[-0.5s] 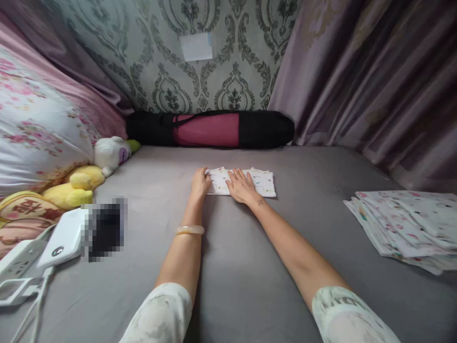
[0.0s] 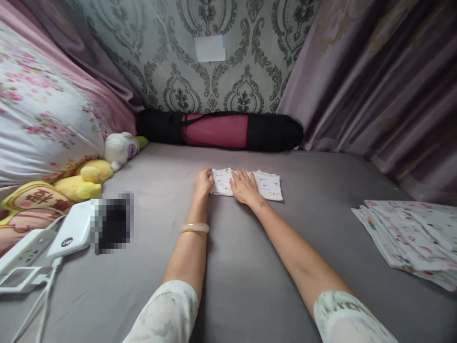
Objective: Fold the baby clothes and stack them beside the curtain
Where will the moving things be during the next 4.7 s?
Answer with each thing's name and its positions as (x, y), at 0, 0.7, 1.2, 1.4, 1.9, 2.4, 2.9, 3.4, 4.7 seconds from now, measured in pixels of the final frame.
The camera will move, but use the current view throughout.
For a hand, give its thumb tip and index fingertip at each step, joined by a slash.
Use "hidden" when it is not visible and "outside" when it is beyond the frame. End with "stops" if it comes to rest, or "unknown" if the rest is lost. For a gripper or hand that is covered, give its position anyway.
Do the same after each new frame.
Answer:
left hand: (210, 175)/(213, 170) (204, 176)/(208, 171) (203, 174)/(206, 169) (203, 174)/(207, 168) (231, 178)/(236, 169) (235, 179)/(235, 173) (236, 180)/(234, 173) (234, 179)/(229, 172) (222, 174)/(222, 170)
right hand: (231, 182)/(232, 173) (218, 181)/(220, 172) (209, 184)/(209, 173) (208, 186)/(208, 176) (238, 179)/(236, 170) (241, 182)/(240, 173) (247, 181)/(247, 173) (254, 179)/(255, 172) (266, 177)/(267, 172)

